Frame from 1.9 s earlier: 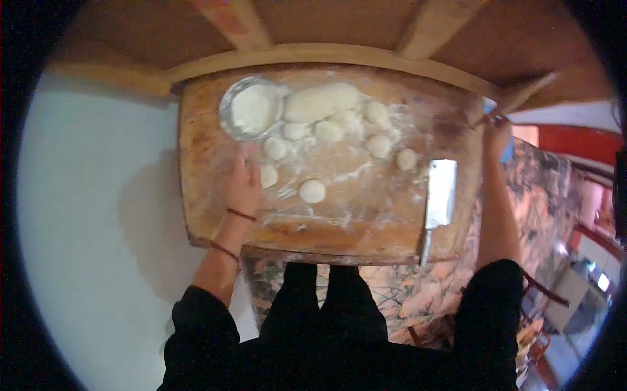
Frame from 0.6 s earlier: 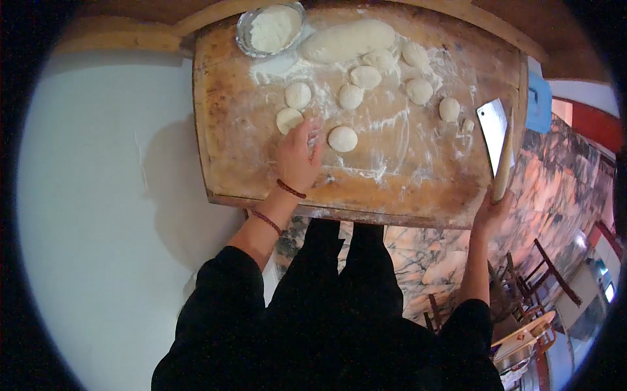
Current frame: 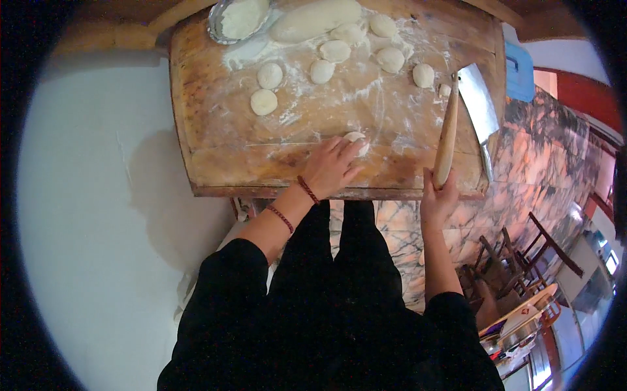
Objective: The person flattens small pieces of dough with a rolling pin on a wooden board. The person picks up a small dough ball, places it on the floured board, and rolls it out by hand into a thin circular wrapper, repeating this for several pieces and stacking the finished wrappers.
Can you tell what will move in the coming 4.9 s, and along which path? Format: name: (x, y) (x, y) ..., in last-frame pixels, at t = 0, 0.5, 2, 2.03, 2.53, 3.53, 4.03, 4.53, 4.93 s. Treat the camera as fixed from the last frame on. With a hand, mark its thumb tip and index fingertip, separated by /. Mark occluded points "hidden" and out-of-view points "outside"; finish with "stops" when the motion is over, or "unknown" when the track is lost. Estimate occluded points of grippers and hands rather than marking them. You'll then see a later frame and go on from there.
tapered wooden rolling pin: (447, 142) (438, 158) (396, 150) (385, 148) (358, 143) (363, 158) (355, 121) (354, 155) (353, 137)
small round dough piece: (356, 145) hidden (358, 133) (358, 133) (360, 144) (360, 147) (357, 130) (352, 142) (353, 135)
left hand: (356, 159)/(360, 142) (393, 137)/(387, 97) (333, 146)/(337, 135) (331, 145)/(334, 131) (331, 141)/(324, 113) (344, 163)/(333, 131) (338, 129)/(319, 97) (337, 158)/(323, 126) (340, 138)/(322, 107)
right hand: (426, 170)/(434, 174) (421, 187)/(429, 192) (417, 178)/(425, 158) (413, 173)/(419, 152) (382, 139)/(381, 110) (399, 143)/(402, 118) (389, 124)/(397, 96) (386, 145)/(391, 118) (388, 133)/(389, 106)

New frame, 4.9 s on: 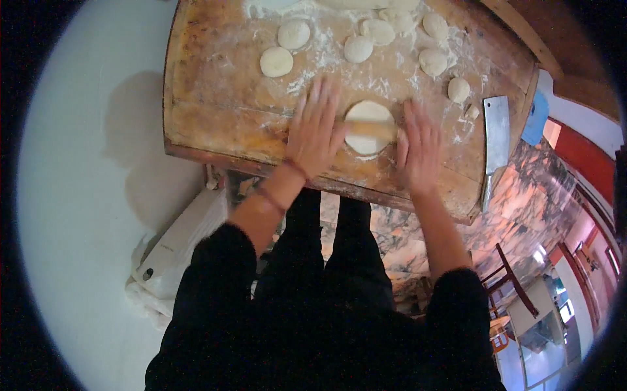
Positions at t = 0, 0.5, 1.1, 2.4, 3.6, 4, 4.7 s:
tapered wooden rolling pin: (366, 129) (383, 115) (379, 101) (368, 192) (325, 181) (335, 172) (346, 174)
small round dough piece: (368, 127) (379, 118) (379, 113) (467, 133) stops
small round dough piece: (458, 90) (458, 90) (458, 90) (416, 94) (319, 112) (319, 112) (337, 126)
left hand: (352, 126)/(343, 86) (364, 106)/(355, 63) (358, 103)/(341, 61) (402, 107)/(425, 101) outside outside (339, 117)/(332, 101)
right hand: (404, 136)/(415, 109) (414, 130)/(421, 104) (413, 119)/(421, 91) (403, 207)/(407, 196) (374, 193)/(375, 178) (377, 191)/(379, 175) (385, 191)/(388, 178)

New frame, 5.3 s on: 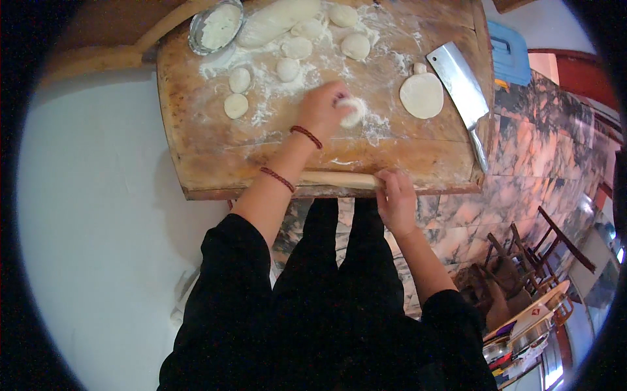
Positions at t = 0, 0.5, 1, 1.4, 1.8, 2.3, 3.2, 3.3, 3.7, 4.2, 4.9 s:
tapered wooden rolling pin: (343, 180) (336, 159) (329, 148) (332, 148) (344, 148) (339, 207) (333, 187) (339, 164) (329, 138) (328, 111) (336, 149)
small round dough piece: (352, 111) (325, 132) (330, 142) (333, 146) (331, 136) (336, 92) (321, 128) (321, 128) (323, 133) (327, 114) (325, 130)
left hand: (349, 115)/(347, 104) (301, 126)/(298, 102) (311, 136)/(296, 105) (322, 155)/(308, 121) (328, 138)/(326, 128) (344, 106)/(337, 97) (302, 125)/(292, 120) (294, 129)/(286, 118) (303, 131)/(285, 106) (302, 110)/(280, 81) (320, 137)/(309, 112)
right hand: (383, 189)/(380, 176) (376, 162)/(369, 148) (355, 130)/(361, 97) (371, 145)/(370, 117) (377, 146)/(369, 128) (373, 196)/(365, 190) (376, 182)/(365, 172) (381, 166)/(372, 152) (358, 132)/(360, 100) (362, 114)/(362, 83) (372, 153)/(364, 135)

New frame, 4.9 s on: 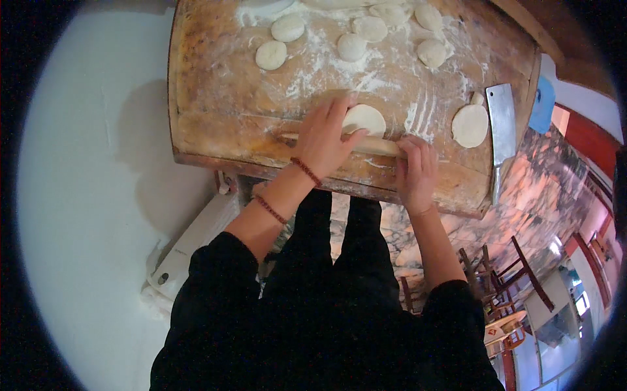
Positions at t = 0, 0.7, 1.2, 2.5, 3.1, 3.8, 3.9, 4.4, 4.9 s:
tapered wooden rolling pin: (367, 145) (355, 176) (355, 182) (369, 92) (373, 121) (388, 138) (390, 149) (371, 200) (378, 189)
small round dough piece: (363, 123) (362, 124) (362, 123) (370, 106) (371, 111) (381, 110) (381, 110) (412, 131) (472, 132)
small round dough piece: (431, 53) (431, 53) (431, 53) (431, 53) (431, 53) (431, 53) (431, 53) (431, 53) (410, 70)
left hand: (357, 128)/(354, 99) (362, 100)/(359, 67) (336, 162)/(345, 133) (343, 94)/(326, 55) (349, 117)/(335, 77) (366, 142)/(348, 100) (367, 136)/(350, 98) (407, 125)/(403, 114) (394, 90)/(408, 79)
right hand: (402, 159)/(403, 141) (392, 184)/(393, 174) (390, 191)/(391, 183) (403, 98)/(416, 65) (408, 128)/(420, 98) (424, 140)/(428, 116) (420, 156)/(418, 137) (402, 204)/(402, 194) (415, 199)/(419, 188)

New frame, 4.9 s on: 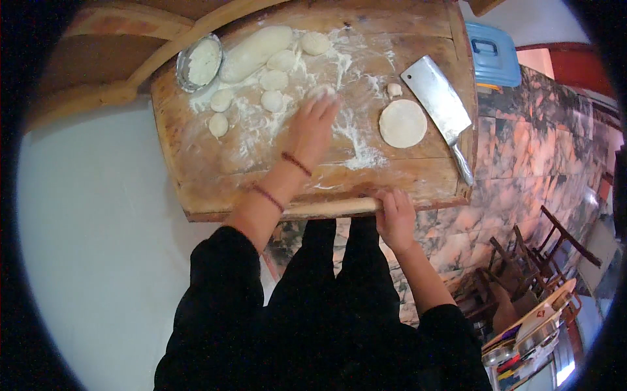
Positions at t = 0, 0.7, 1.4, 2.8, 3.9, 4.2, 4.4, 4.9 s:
tapered wooden rolling pin: (339, 207) (336, 209) (328, 225) (345, 192) (370, 155) (354, 162) (308, 170) (297, 145)
small round dough piece: (322, 97) (299, 136) (280, 169) (255, 156) (297, 147) (303, 160) (302, 159) (297, 148)
left hand: (323, 118)/(331, 103) (351, 121)/(327, 84) (277, 157)/(273, 142) (253, 122)/(243, 108) (288, 159)/(287, 150) (273, 171)/(270, 163) (269, 169)/(259, 147) (277, 152)/(259, 128)
right hand: (381, 207)/(377, 195) (369, 205)/(362, 195) (365, 221)/(358, 213) (380, 205)/(381, 196) (367, 196)/(376, 186) (368, 190)/(374, 175) (339, 173)/(333, 148) (328, 135)/(327, 103)

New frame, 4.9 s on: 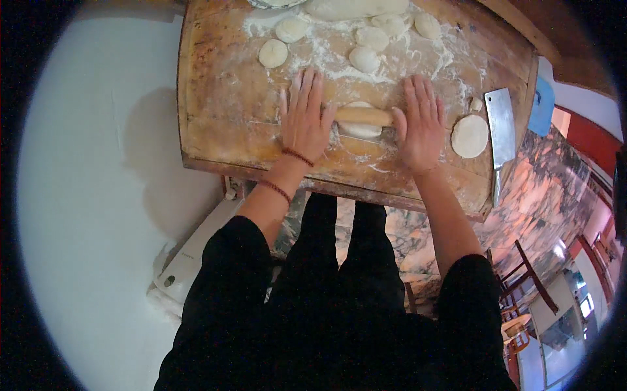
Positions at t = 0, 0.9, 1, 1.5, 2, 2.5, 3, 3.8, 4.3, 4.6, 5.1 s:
tapered wooden rolling pin: (362, 116) (363, 149) (355, 121) (354, 125) (344, 132) (339, 85) (359, 121) (358, 172) (350, 203) (357, 193) (355, 191)
small round dough piece: (361, 119) (351, 129) (347, 124) (344, 119) (345, 121) (347, 105) (354, 111) (357, 116) (396, 138) (475, 132) (475, 132)
left hand: (335, 115)/(323, 82) (337, 142)/(319, 107) (329, 126)/(308, 93) (318, 120)/(297, 88) (314, 131)/(286, 104) (293, 83)/(261, 66) (315, 112)/(285, 89) (344, 117)/(331, 89) (402, 127)/(399, 113) (407, 87)/(415, 66) (361, 89)/(344, 63)
right hand: (397, 118)/(412, 87) (399, 145)/(405, 117) (392, 130)/(397, 99) (384, 128)/(397, 96) (380, 129)/(390, 95) (382, 87)/(396, 51) (398, 116)/(410, 84) (398, 177)/(394, 163) (384, 207)/(383, 198) (392, 205)/(394, 194) (392, 197)/(391, 186)

